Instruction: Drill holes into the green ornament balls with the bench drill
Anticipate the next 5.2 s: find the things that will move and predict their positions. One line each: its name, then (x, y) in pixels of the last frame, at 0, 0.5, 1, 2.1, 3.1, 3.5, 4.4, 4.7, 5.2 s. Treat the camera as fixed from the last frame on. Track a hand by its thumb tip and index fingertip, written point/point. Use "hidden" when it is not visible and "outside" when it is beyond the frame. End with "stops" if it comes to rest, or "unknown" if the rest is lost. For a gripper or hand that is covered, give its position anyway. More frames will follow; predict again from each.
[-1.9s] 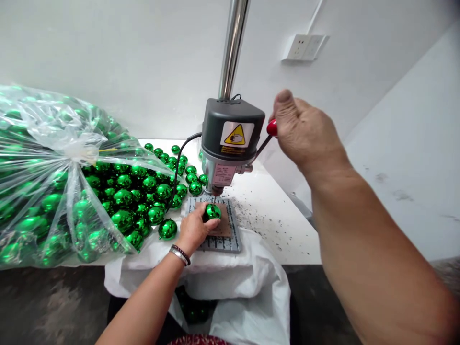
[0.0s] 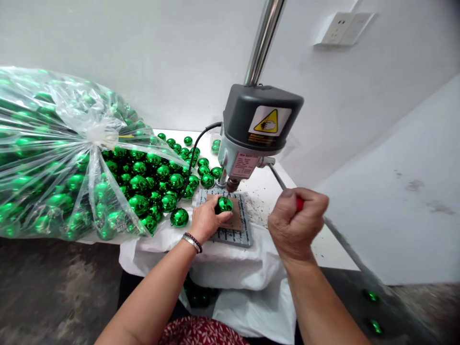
drill feed lever with red knob: (298, 203) (332, 144) (334, 144) (321, 147) (322, 169) (324, 165) (327, 162) (324, 170) (312, 188)
green ornament ball: (224, 206) (223, 230) (206, 286) hidden hidden hidden hidden hidden hidden
green ornament ball: (179, 218) (179, 218) (180, 212) hidden (225, 206) stops
left hand: (230, 213)/(223, 198) (225, 243)/(226, 223) (184, 220)/(185, 207) unknown
right hand: (288, 187)/(293, 188) (316, 131)/(314, 143) (319, 129)/(311, 141) (311, 135)/(312, 144) (307, 158)/(308, 162) (310, 154)/(311, 159) (311, 152)/(311, 157) (306, 159)/(310, 164) (298, 174)/(303, 177)

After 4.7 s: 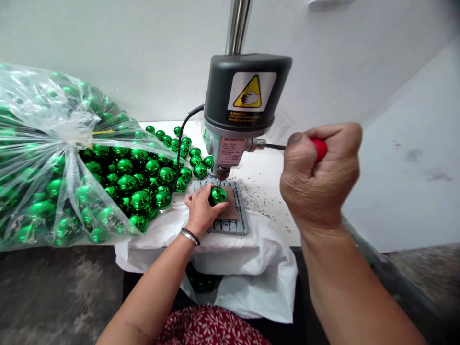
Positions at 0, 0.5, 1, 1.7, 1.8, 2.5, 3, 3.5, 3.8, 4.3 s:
drill feed lever with red knob: (318, 149) (306, 171) (323, 137) (328, 108) (328, 108) (330, 114) stops
green ornament ball: (218, 196) (218, 197) (217, 195) (211, 243) (211, 248) hidden hidden hidden hidden hidden
green ornament ball: hidden hidden hidden hidden hidden (201, 215) (202, 202) (205, 192) (208, 191) (213, 194)
left hand: (224, 203)/(217, 190) (225, 203)/(217, 190) (225, 204)/(218, 190) (207, 243)/(205, 217) (189, 222)/(190, 205) (203, 223)/(201, 198) (207, 209)/(197, 189) (209, 197)/(203, 183) (213, 195)/(209, 183) (218, 202)/(214, 183)
right hand: (295, 139)/(300, 144) (288, 156)/(293, 160) (301, 129)/(301, 138) (308, 99)/(304, 113) (307, 100)/(305, 113) (306, 104)/(303, 114) (305, 99)/(309, 112) (303, 100)/(313, 112) (302, 102)/(316, 112) (303, 102)/(318, 113)

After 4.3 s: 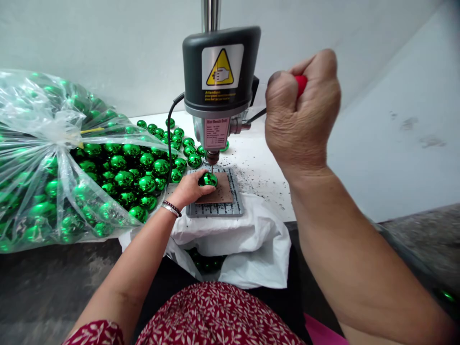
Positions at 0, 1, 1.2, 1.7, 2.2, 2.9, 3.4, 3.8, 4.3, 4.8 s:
drill feed lever with red knob: (300, 85) (301, 85) (301, 84) (301, 85) (294, 124) (282, 153) (297, 103) (301, 89) stops
green ornament ball: (208, 181) (208, 177) (209, 178) (213, 182) (212, 183) (212, 184) (211, 183) (205, 234) hidden hidden
left hand: (213, 188)/(209, 170) (214, 181)/(215, 172) (214, 184)/(213, 173) (217, 192)/(214, 171) (217, 193)/(214, 173) (218, 193)/(216, 175) (216, 194)/(214, 175) (203, 230)/(206, 203) (151, 190)/(154, 179) (202, 181)/(201, 174)
right hand: (278, 76)/(291, 85) (278, 76)/(292, 86) (280, 75)/(293, 84) (277, 77)/(290, 86) (274, 116)/(278, 121) (263, 143)/(270, 146) (274, 101)/(277, 111) (279, 80)/(281, 92) (277, 82)/(277, 92) (271, 80)/(280, 90)

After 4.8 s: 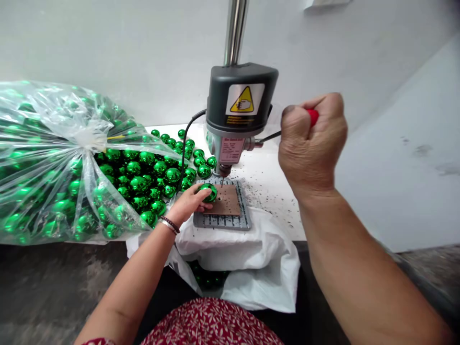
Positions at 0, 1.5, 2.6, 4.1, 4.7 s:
drill feed lever with red knob: (311, 117) (302, 161) (310, 120) (309, 126) (308, 126)
green ornament ball: (208, 193) (222, 194) (216, 198) hidden hidden
green ornament ball: hidden hidden hidden (197, 189) (213, 191)
left hand: (211, 191)/(211, 185) (227, 201)/(222, 186) (223, 206)/(219, 192) (198, 182)/(197, 178) (220, 194)/(213, 183)
right hand: (287, 108)/(294, 118) (283, 146)/(289, 151) (288, 114)/(290, 123) (287, 116)/(291, 124) (286, 115)/(294, 123)

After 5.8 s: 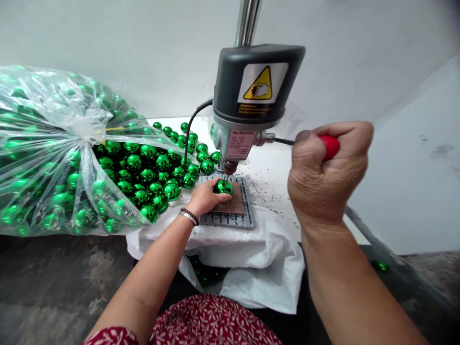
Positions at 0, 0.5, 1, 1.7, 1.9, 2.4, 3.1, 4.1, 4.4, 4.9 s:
drill feed lever with red knob: (328, 147) (333, 135) (331, 143) (329, 140) (330, 140) (334, 134) (334, 134) (312, 169) (306, 174) (334, 118)
right hand: (305, 136)/(309, 139) (308, 128)/(309, 133) (305, 134)/(308, 137) (304, 130)/(308, 134) (307, 128)/(312, 134) (310, 124)/(325, 131) (311, 122)/(319, 131) (292, 157)/(298, 161) (287, 164)/(294, 165) (308, 115)/(310, 123)

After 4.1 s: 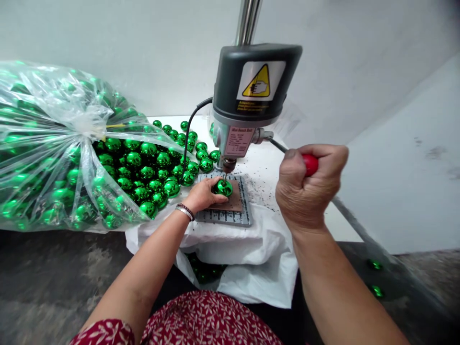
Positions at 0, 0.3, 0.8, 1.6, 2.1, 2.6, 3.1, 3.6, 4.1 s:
drill feed lever with red knob: (308, 165) (303, 170) (330, 115) (334, 111) (332, 114) (332, 114) (330, 113) (330, 114) (334, 114)
green ornament ball: (223, 189) (224, 189) (221, 190) (214, 281) hidden hidden hidden hidden hidden
green ornament ball: (172, 188) (172, 188) (172, 188) (188, 190) (201, 191) (206, 186) (216, 186) (219, 185) (219, 187)
left hand: (226, 200)/(224, 181) (227, 200)/(225, 182) (225, 200)/(223, 182) (173, 195)/(173, 179) (206, 201)/(204, 178) (209, 182)/(208, 174) (218, 194)/(217, 175) (223, 193)/(222, 175) (223, 195)/(220, 176)
right hand: (289, 154)/(295, 158) (285, 161)/(291, 162) (306, 112)/(307, 121) (311, 95)/(307, 109) (305, 104)/(313, 111) (305, 101)/(313, 111) (303, 101)/(314, 111) (307, 100)/(317, 110) (306, 104)/(313, 111)

